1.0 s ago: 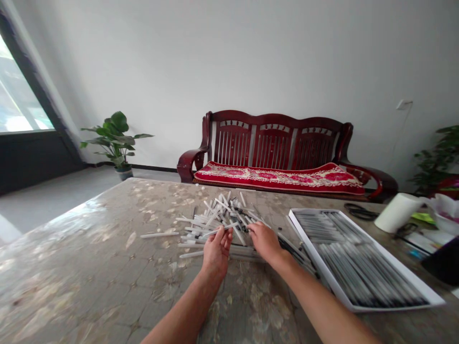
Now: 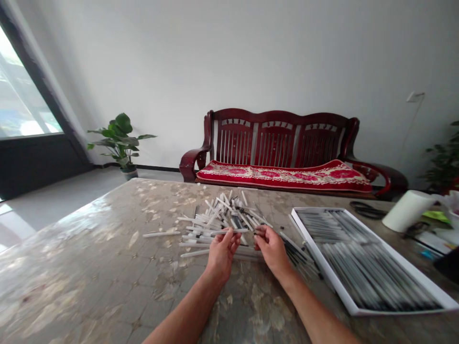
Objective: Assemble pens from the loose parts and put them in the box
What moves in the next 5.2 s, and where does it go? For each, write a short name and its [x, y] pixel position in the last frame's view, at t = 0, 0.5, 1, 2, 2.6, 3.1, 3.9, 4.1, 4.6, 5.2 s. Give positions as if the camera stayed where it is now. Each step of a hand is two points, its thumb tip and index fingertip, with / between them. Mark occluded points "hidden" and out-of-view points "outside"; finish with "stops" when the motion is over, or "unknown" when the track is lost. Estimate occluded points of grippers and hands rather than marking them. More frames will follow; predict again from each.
translucent white pen barrel: [232, 230] [235, 232] [233, 233] [237, 236] [237, 236] [237, 236] [218, 224] [202, 224] [201, 226] [207, 226]
left hand: [232, 228]/[230, 229] [237, 229]/[233, 232] [239, 231]/[235, 232] [241, 232]/[238, 236] [242, 233]/[239, 236] [245, 236]/[240, 236] [218, 219]/[220, 222] [206, 220]/[207, 222] [203, 220]/[205, 224] [208, 221]/[212, 225]
right hand: [254, 235]/[254, 230] [254, 235]/[251, 232] [255, 235]/[251, 234] [257, 234]/[257, 246] [257, 234]/[257, 245] [258, 229]/[258, 248] [256, 240]/[253, 240] [248, 251]/[244, 246] [258, 240]/[253, 239] [234, 213]/[231, 213]

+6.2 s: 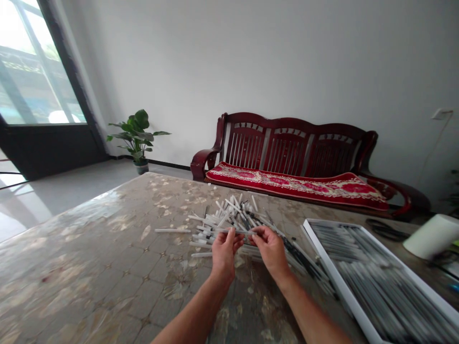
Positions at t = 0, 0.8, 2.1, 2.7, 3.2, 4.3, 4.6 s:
translucent white pen barrel: [234, 232] [253, 235] [388, 276] hidden hidden hidden hidden
translucent white pen barrel: hidden hidden [270, 261] [265, 253] [261, 250] [230, 233] [229, 233]
left hand: [236, 227]/[233, 232] [253, 238]/[249, 233] [253, 249]/[256, 247] [257, 263]/[263, 263] [266, 263]/[270, 263] [234, 229]/[234, 233] [233, 228]/[233, 232]
right hand: [251, 234]/[251, 232] [265, 236]/[263, 232] [387, 272]/[395, 280] [300, 265]/[296, 260] [293, 264]/[290, 263] [246, 234]/[249, 228] [258, 233]/[256, 232]

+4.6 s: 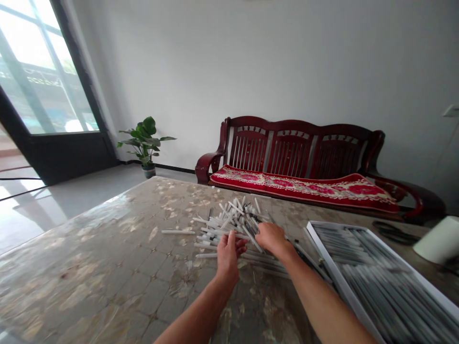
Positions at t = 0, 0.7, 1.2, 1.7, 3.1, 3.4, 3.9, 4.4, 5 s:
translucent white pen barrel: [232, 234] [229, 235] [233, 234] [233, 232] [243, 235] [246, 238] stops
thin black ink refill: [252, 222] [261, 241] [263, 242] [278, 237] hidden hidden hidden hidden hidden
left hand: [236, 229]/[236, 234] [229, 233]/[231, 234] [233, 230]/[234, 233] [235, 230]/[235, 234] [244, 235]/[243, 236] [247, 238]/[246, 240] [248, 237]/[246, 238] [251, 237]/[248, 239] [253, 238]/[249, 240]
right hand: [261, 234]/[259, 234] [270, 245]/[266, 246] [271, 246]/[266, 246] [276, 240]/[273, 241] [303, 240]/[297, 238] [299, 240]/[296, 241] [270, 243]/[265, 241] [270, 244]/[264, 244] [266, 245]/[265, 244]

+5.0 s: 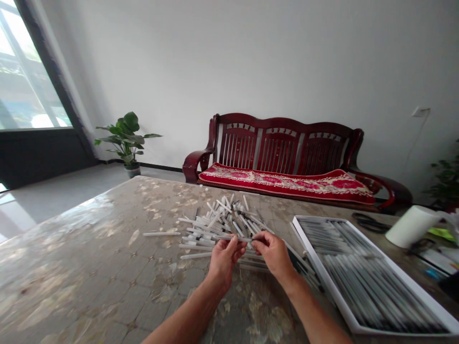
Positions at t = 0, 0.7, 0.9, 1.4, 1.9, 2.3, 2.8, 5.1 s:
translucent white pen barrel: [235, 239] [238, 241] [236, 240] [239, 242] [238, 241] [238, 241] [217, 224] [237, 236]
left hand: [239, 236]/[235, 238] [243, 238]/[238, 241] [242, 238]/[238, 240] [243, 238]/[239, 241] [244, 239]/[239, 240] [246, 240]/[248, 246] [222, 224]/[222, 227] [241, 237]/[237, 234]
right hand: [253, 242]/[252, 241] [256, 237]/[255, 251] [254, 239]/[253, 248] [256, 236]/[256, 253] [255, 234]/[254, 252] [255, 229]/[260, 250] [235, 222]/[231, 224] [255, 232]/[254, 233]

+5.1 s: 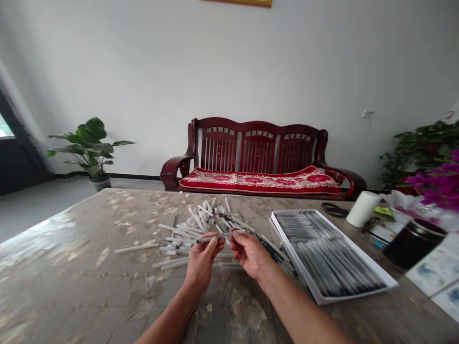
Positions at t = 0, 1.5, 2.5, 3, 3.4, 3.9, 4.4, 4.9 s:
translucent white pen barrel: hidden [231, 253] [225, 248] [228, 246] [230, 248] [227, 247] [220, 242] [215, 240]
left hand: [219, 238]/[216, 236] [234, 261]/[240, 261] [229, 244]/[228, 247] [222, 243]/[221, 245] [224, 244]/[222, 246] [229, 243]/[227, 247] [225, 241]/[224, 242] [220, 239]/[220, 240]
right hand: [233, 231]/[233, 232] [272, 256]/[269, 254] [278, 252]/[277, 253] [257, 252]/[254, 254] [252, 257]/[248, 260] [248, 255]/[246, 259] [244, 219]/[236, 220] [238, 239]/[234, 237]

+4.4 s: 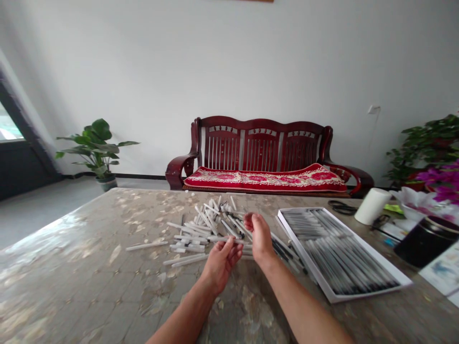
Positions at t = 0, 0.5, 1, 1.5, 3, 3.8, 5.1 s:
right hand: [251, 218]/[243, 218] [245, 237]/[241, 236] [244, 235]/[243, 235] [251, 240]/[253, 240] [247, 242]/[246, 244] [250, 240]/[248, 253] [248, 240]/[249, 254]

